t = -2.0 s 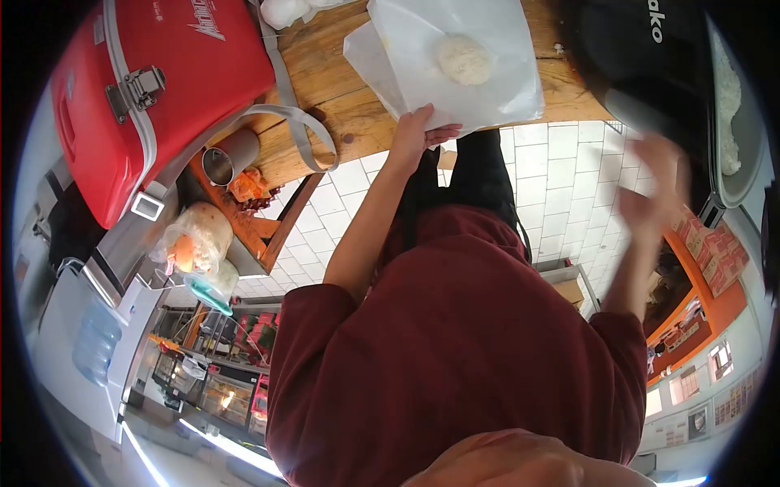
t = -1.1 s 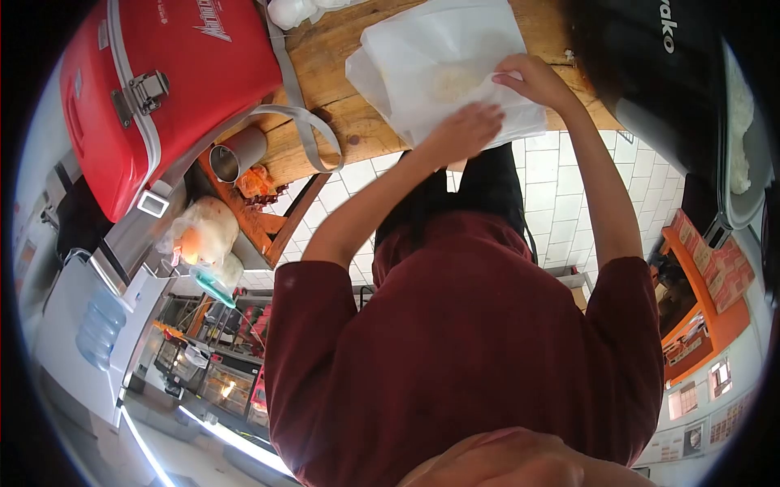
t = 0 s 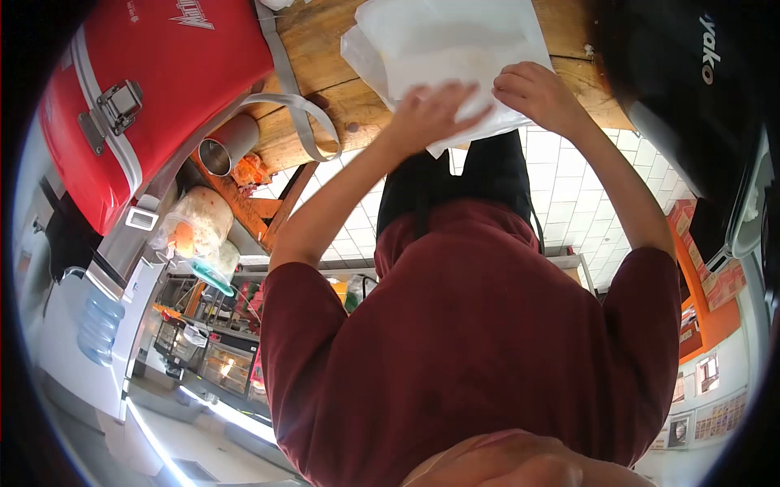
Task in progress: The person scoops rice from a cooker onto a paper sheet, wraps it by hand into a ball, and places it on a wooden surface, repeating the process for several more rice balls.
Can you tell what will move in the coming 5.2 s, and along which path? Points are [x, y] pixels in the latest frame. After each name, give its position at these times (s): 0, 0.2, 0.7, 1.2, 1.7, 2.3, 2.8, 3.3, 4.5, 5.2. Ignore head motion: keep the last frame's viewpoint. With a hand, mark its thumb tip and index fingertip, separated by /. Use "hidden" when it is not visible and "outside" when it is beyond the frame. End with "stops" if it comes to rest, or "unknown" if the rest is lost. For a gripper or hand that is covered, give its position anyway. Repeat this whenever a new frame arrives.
white rice ball: [472, 69] [471, 66] [468, 59] [468, 61] [470, 62] [496, 50] [532, 33] outside hidden hidden
white wrapping paper sheet: [453, 55] [459, 54] [466, 60] [466, 62] [466, 65] [484, 53] [513, 42] outside hidden hidden
left hand: [461, 109]/[478, 106] [428, 91]/[437, 86] [432, 80]/[435, 65] [435, 69]/[431, 58] [469, 86]/[450, 51] [517, 40]/[479, 25] outside outside [538, 171]/[547, 122] [518, 203]/[520, 154]
right hand: [514, 98]/[501, 87] [517, 91]/[503, 79] [505, 73]/[502, 60] [509, 63]/[498, 49] [500, 77]/[493, 52] [512, 74]/[505, 51] [530, 37]/outside unknown

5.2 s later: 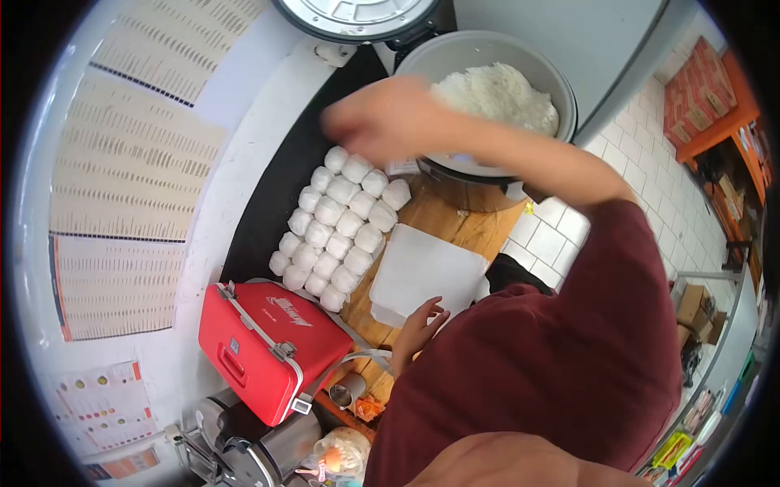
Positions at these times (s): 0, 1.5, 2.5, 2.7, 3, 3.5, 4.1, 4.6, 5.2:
blue plastic rice scoop: hidden [503, 88] [494, 135] [484, 122] [492, 137] [492, 158] [490, 160] [482, 162] [493, 128]
left hand: [445, 312]/[440, 296] [384, 313]/[382, 321] stops
right hand: [358, 150]/[353, 137] [540, 87]/[535, 85] [529, 111]/[526, 107] [516, 101]/[512, 101] [527, 122]/[527, 122] [532, 129]/[524, 130] [535, 153]/[534, 153] [513, 150]/[511, 148] [523, 114]/[515, 106]

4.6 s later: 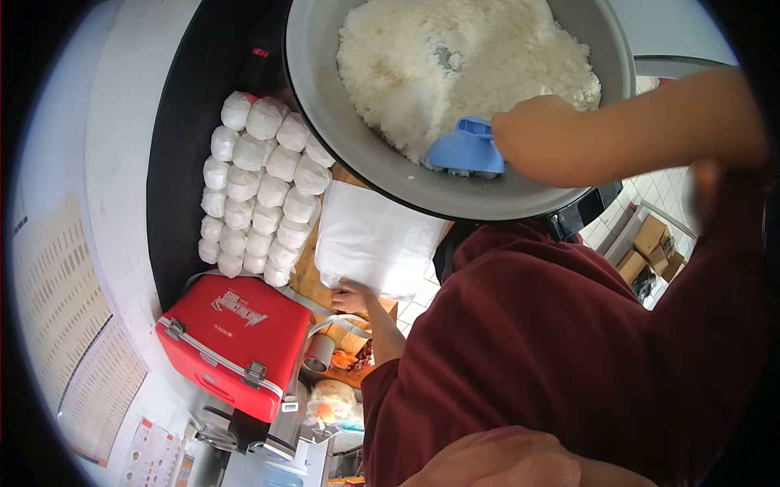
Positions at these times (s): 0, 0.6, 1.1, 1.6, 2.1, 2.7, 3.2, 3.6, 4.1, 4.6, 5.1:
blue plastic rice scoop: [467, 150] [487, 81] [474, 103] [477, 117] [478, 93] [478, 120] [479, 137] [478, 150] [494, 153] [476, 146] [369, 280]
left hand: [339, 279]/[339, 287] [338, 280]/[340, 288] [338, 281]/[339, 288] [339, 280]/[339, 288] [339, 280]/[339, 288] [339, 280]/[339, 288] [340, 280]/[339, 288] [339, 280]/[339, 288] [339, 280]/[339, 288] [340, 281]/[337, 286] [384, 289]/[346, 286]
right hand: [526, 150]/[521, 138] [551, 78]/[538, 59] [536, 97]/[523, 83] [542, 115]/[532, 98] [538, 98]/[531, 79] [542, 117]/[539, 111] [541, 136]/[533, 124] [552, 136]/[534, 121] [576, 135]/[558, 118] [551, 152]/[543, 184] [401, 283]/[383, 267]

